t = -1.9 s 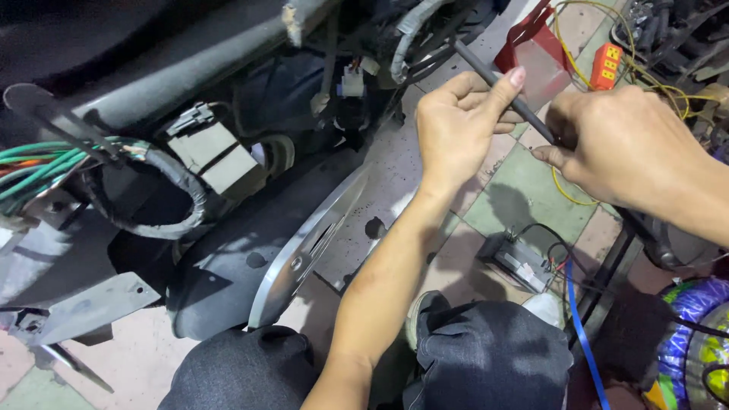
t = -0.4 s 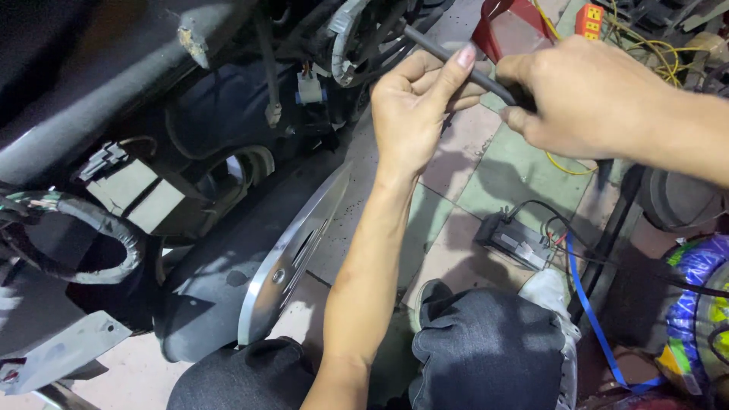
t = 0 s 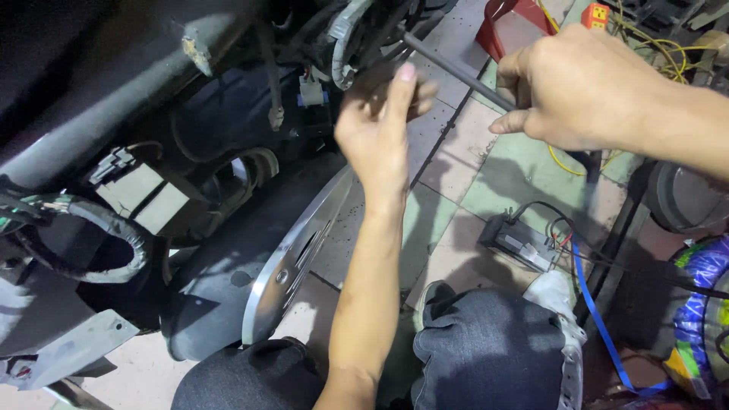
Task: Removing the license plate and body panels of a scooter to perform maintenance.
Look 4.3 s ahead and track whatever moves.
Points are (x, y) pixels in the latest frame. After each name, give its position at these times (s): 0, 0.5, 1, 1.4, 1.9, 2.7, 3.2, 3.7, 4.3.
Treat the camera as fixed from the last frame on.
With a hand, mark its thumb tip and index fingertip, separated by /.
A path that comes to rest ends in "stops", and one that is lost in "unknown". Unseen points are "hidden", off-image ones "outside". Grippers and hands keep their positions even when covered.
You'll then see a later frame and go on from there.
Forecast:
black T-handle socket wrench: (507, 105) (491, 111) (490, 108) (490, 102) (485, 105) (454, 198) (445, 221) stops
finned metal voltage regulator: hidden hidden hidden hidden hidden hidden hidden (330, 134) (345, 132)
left hand: (407, 71)/(405, 69) (344, 74)/(300, 63) (344, 74)/(304, 66) (354, 67)/(301, 54) (352, 55)/(313, 24) (349, 68)/(314, 42) (336, 102)/(300, 74) (350, 138)/(324, 112) (357, 139)/(338, 115)
right hand: (495, 134)/(530, 108) (488, 125)/(489, 99) (486, 124)/(502, 114) (487, 119)/(495, 106) (475, 123)/(480, 101) (446, 210)/(451, 205) (438, 220)/(442, 218) (364, 119)/(367, 116) (370, 121)/(378, 117)

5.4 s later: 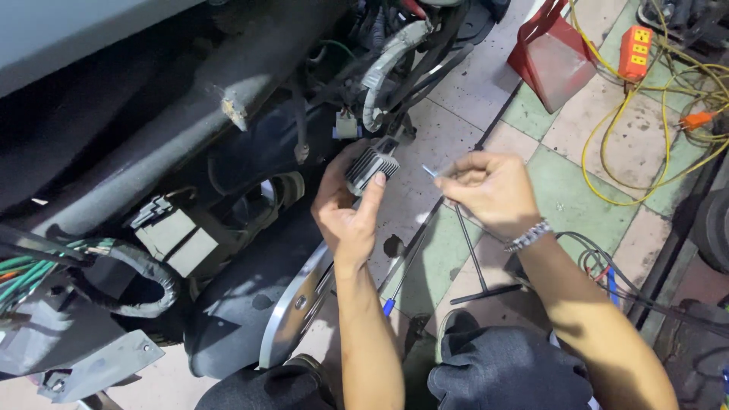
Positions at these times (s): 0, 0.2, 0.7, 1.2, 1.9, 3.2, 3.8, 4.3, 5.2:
finned metal voltage regulator: (371, 167) (369, 170) (379, 177) (415, 199) (446, 247) hidden (471, 259) stops
small silver bolt: (429, 172) (434, 196) hidden hidden hidden (419, 188) hidden hidden hidden
black electrical module with white connector: hidden hidden hidden hidden hidden hidden hidden (333, 199) (372, 160)
left hand: (381, 171)/(356, 145) (378, 174)/(352, 147) (386, 180)/(357, 154) (401, 201)/(389, 179) (398, 292)/(400, 295) (418, 182)/(404, 185) (377, 166)/(325, 149) (350, 181)/(320, 168) (350, 182)/(349, 136)
right hand: (436, 186)/(444, 176) (440, 205)/(446, 198) (423, 205)/(432, 186) (424, 213)/(417, 186) (452, 250)/(455, 245) (409, 200)/(408, 179) (398, 159)/(397, 162) (416, 128)/(413, 110) (363, 174)/(363, 139)

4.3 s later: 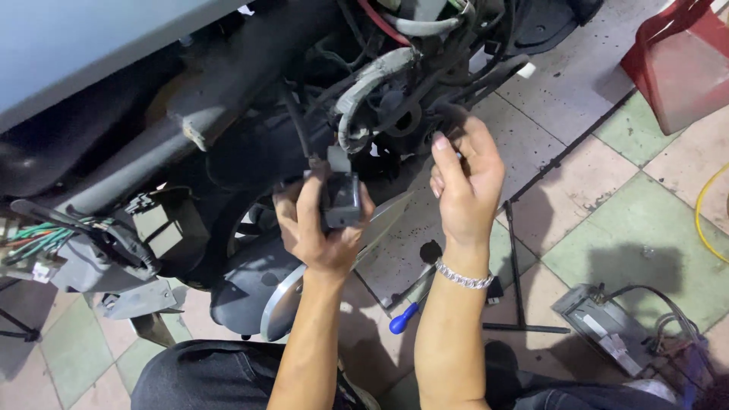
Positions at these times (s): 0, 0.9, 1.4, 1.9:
black electrical module with white connector: (341, 198) (388, 165) (368, 149) hidden
left hand: (364, 183)/(331, 167) (366, 183)/(366, 139) (334, 162)/(311, 107) (343, 146)/(339, 91)
right hand: (440, 139)/(442, 119) (373, 179)/(383, 143) (375, 164)/(368, 138) (369, 144)/(355, 118)

